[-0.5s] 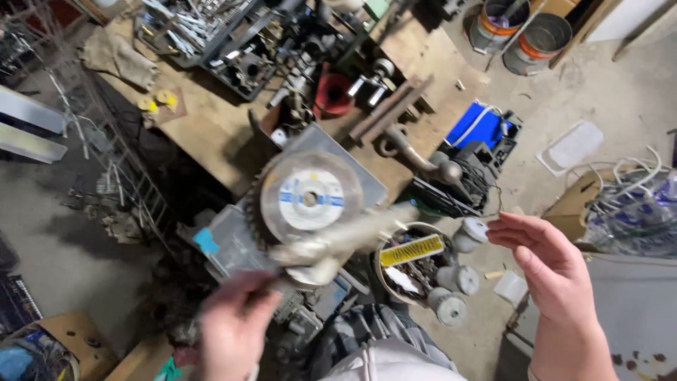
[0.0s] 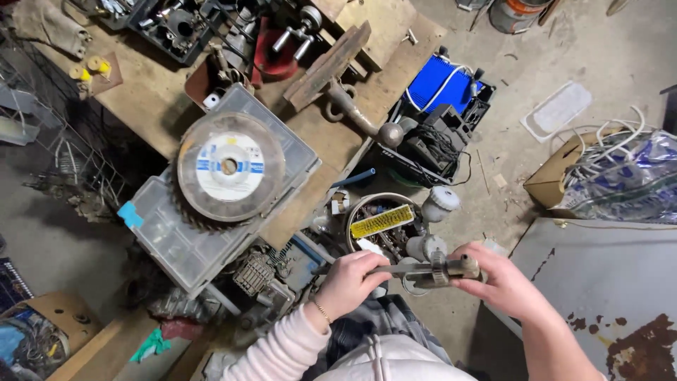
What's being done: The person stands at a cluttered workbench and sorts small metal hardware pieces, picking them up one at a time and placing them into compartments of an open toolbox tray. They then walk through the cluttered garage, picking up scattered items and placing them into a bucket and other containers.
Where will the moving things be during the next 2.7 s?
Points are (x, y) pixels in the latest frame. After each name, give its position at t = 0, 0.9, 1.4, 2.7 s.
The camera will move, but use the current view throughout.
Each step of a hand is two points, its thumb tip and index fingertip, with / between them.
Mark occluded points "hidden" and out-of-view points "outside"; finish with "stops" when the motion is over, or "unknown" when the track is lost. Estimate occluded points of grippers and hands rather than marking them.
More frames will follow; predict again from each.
metal pipe wrench: (428, 271) (407, 214) (402, 225) hidden
left hand: (388, 274)/(387, 266) (303, 287)/(305, 282) (286, 294)/(289, 289) (7, 186)/(7, 189)
right hand: (453, 281)/(448, 260) (395, 222)/(399, 228) (399, 230)/(409, 230) outside

